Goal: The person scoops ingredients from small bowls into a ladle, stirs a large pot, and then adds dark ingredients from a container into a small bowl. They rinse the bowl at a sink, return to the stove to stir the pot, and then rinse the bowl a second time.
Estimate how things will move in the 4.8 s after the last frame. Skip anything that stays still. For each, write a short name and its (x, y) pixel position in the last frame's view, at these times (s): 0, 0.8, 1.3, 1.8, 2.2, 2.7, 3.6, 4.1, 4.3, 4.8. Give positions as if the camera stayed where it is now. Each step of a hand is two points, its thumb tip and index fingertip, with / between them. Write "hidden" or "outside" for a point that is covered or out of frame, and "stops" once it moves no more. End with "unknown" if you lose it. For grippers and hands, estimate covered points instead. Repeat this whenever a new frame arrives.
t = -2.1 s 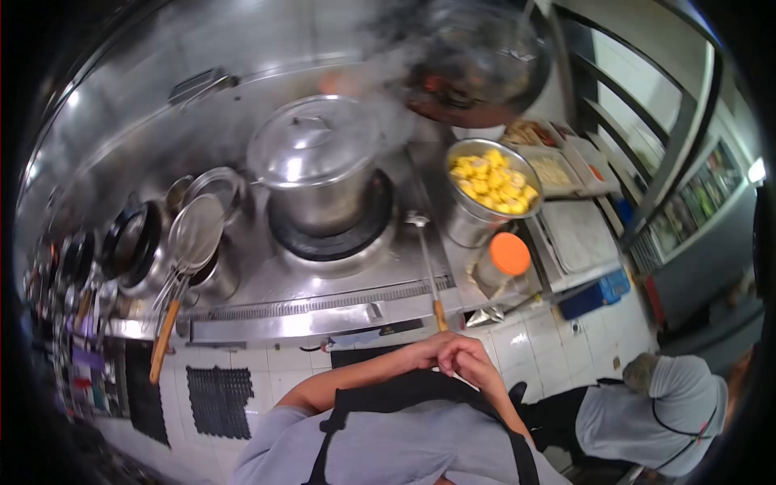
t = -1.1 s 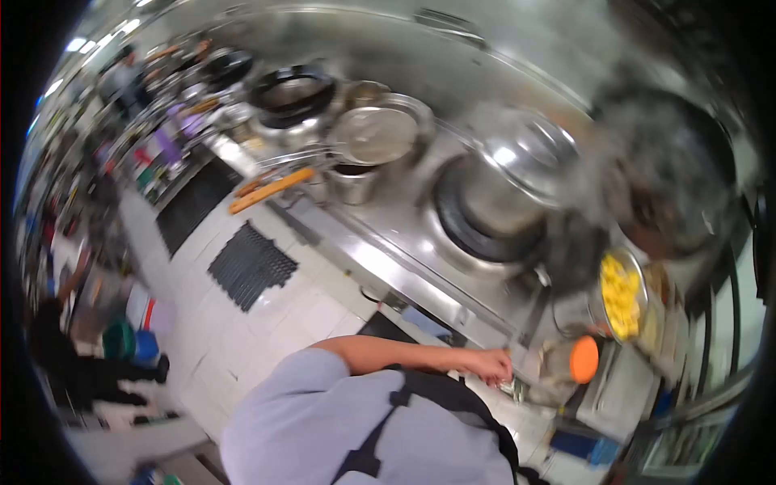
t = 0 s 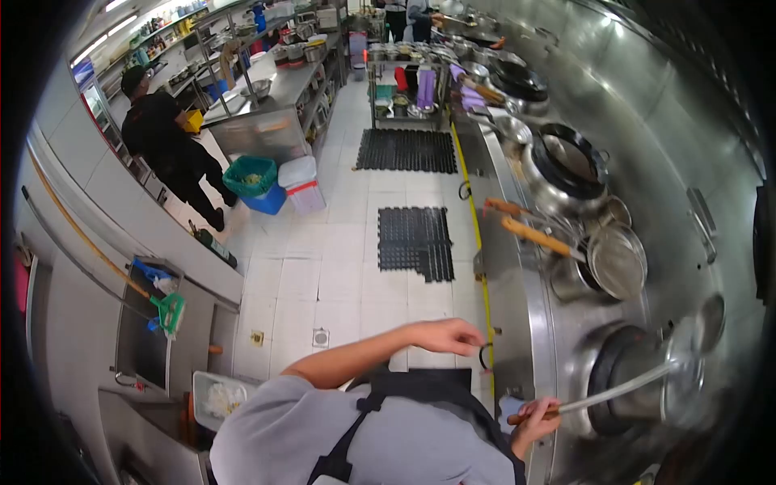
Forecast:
long steel ladle with wooden handle: (624, 388) (309, 153) (310, 95) (345, 43) (349, 30) (352, 27) stops
left hand: (472, 354)/(479, 347) (311, 194)/(310, 195) (313, 123)/(313, 126) (340, 63)/(344, 65) (344, 48)/(346, 50) (348, 39)/(350, 41) (353, 38)/(354, 41) stops
right hand: (544, 397)/(540, 402) (426, 190)/(433, 191) (362, 100)/(364, 101) (400, 94)/(405, 97) (387, 46)/(389, 48) (394, 39)/(397, 41) (389, 33)/(389, 33) (387, 36)/(386, 38) stops

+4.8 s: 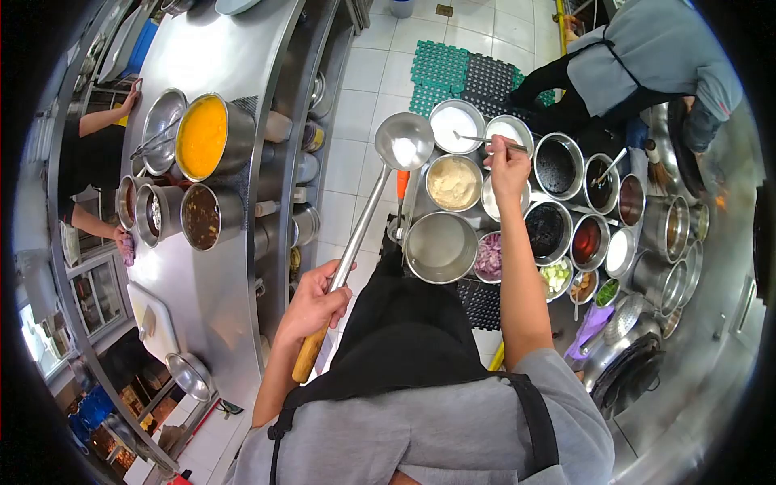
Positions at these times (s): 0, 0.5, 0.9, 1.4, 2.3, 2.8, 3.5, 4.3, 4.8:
long steel ladle with wooden handle: (358, 238) (355, 241) (358, 251) (366, 268) (384, 257) (410, 228) (412, 223) (393, 246) (504, 403)
small steel seasoning spoon: (490, 142) (501, 145) (493, 198) (516, 201) (541, 184) (549, 170) (553, 163) (531, 213) hidden
left hand: (347, 295)/(357, 269) (345, 301)/(355, 275) (338, 323)/(352, 293) (345, 330)/(357, 305) (359, 327)/(371, 299) (387, 295)/(400, 266) (393, 284)/(405, 256) (359, 312)/(376, 284) (443, 436)/(461, 416)
right hand: (501, 139)/(496, 139) (514, 145)/(506, 145) (504, 196)/(499, 196) (529, 204)/(522, 201) (551, 189)/(544, 185) (559, 172)/(549, 169) (564, 166)/(553, 164) (522, 215)/(525, 219) (480, 433)/(478, 426)

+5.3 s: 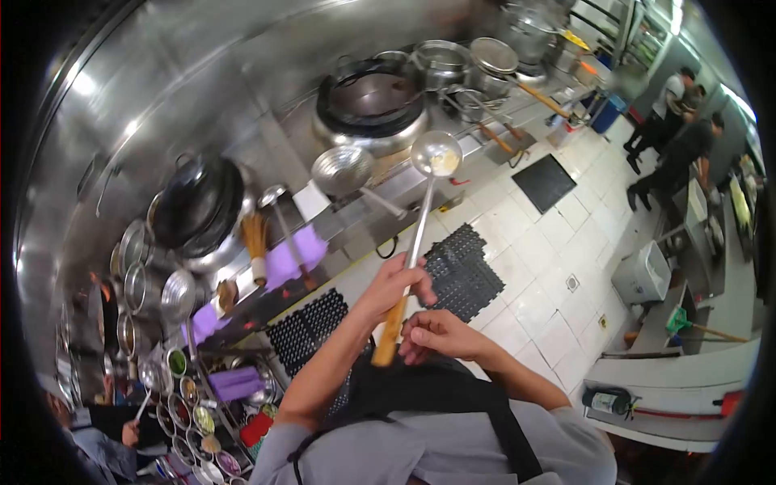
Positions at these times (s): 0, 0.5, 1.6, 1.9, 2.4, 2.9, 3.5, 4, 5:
long steel ladle with wooden handle: (418, 239) (574, 209) (624, 125) (619, 112) (620, 96) (626, 80) (636, 93) (616, 66) (543, 20)
large steel pot lid: (533, 19) (533, 19) (533, 19) (533, 19) (521, 24) (575, 28) (573, 39) stops
left hand: (420, 276)/(423, 266) (542, 209)/(542, 212) (578, 52)/(577, 52) (548, 21)/(547, 20) (520, 11)/(519, 10) (575, 18)/(572, 17) (575, 33)/(573, 33) (598, 62)/(595, 63) (563, 140)/(564, 143)
right hand: (412, 331)/(406, 336) (568, 250)/(565, 248) (629, 142)/(627, 143) (628, 126)/(625, 126) (634, 111)/(631, 111) (644, 94)/(640, 95) (647, 103)/(644, 105) (637, 82)/(632, 84) (560, 24)/(549, 18)

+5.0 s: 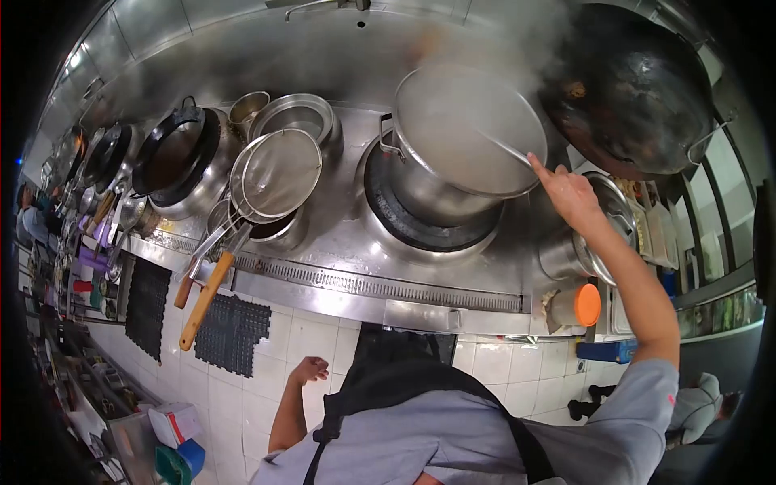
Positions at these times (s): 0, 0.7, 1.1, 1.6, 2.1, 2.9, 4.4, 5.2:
long steel ladle with wooden handle: (509, 149) (519, 133) (499, 143) (521, 144) (524, 158) (510, 180) (535, 162) (501, 183)
left hand: (325, 364)/(328, 366) (381, 142)/(382, 146) (388, 141)/(387, 145) stops
right hand: (562, 187)/(536, 153) (575, 180)/(555, 146) (552, 169)/(525, 143) (566, 160)/(537, 137) (562, 175)/(542, 158) (556, 225)/(539, 189) (575, 172)/(550, 162) (527, 192)/(509, 184)

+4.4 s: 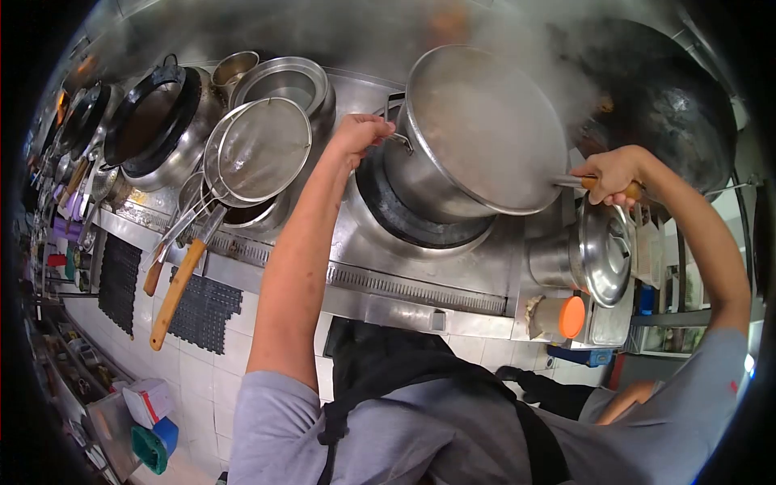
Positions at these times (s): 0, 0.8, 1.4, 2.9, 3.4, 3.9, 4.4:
long steel ladle with wooden handle: (558, 181) (519, 198) (532, 191) (599, 213) (588, 222) (552, 173) (548, 158)
left hand: (395, 127)/(388, 123) (394, 128)/(387, 125) (392, 126)/(388, 126) (292, 365)/(294, 367) (299, 350)/(303, 353) (308, 352)/(312, 357) (309, 346)/(312, 348)
right hand: (601, 203)/(572, 182) (548, 215)/(525, 198) (580, 252)/(558, 221) (668, 311)/(661, 256) (646, 269)/(629, 232) (595, 245)/(592, 205) (582, 191)/(568, 158)

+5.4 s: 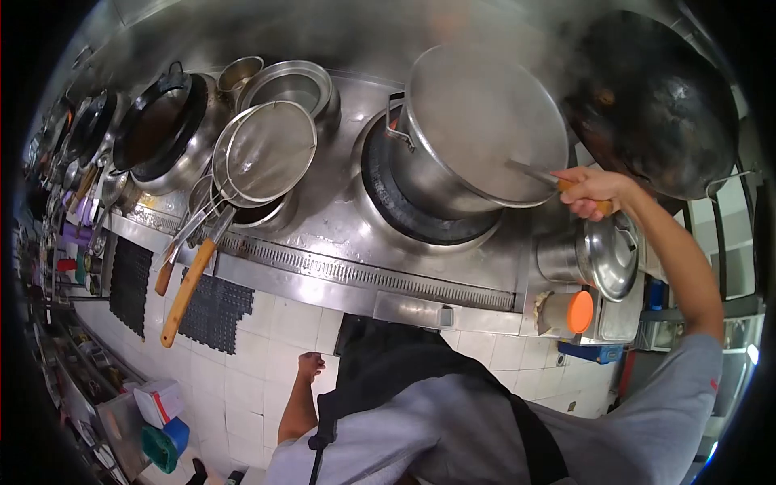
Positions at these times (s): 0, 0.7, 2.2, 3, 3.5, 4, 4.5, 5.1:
long steel ladle with wooden handle: (531, 172) (547, 197) (542, 182) (557, 191) (538, 307) (523, 303) stops
left hand: (317, 355)/(321, 356) (325, 342)/(328, 345) (320, 347)/(323, 351) (316, 347)/(320, 349) (317, 346)/(320, 348) (360, 349)/(359, 352) (510, 334)/(510, 330) (507, 334)/(505, 332)
right hand: (566, 202)/(551, 180) (597, 262)/(582, 227) (594, 256)/(579, 213) (550, 284)/(571, 259) (496, 364)/(509, 355) (517, 338)/(523, 332) (586, 331)/(586, 327) (587, 335)/(584, 329)

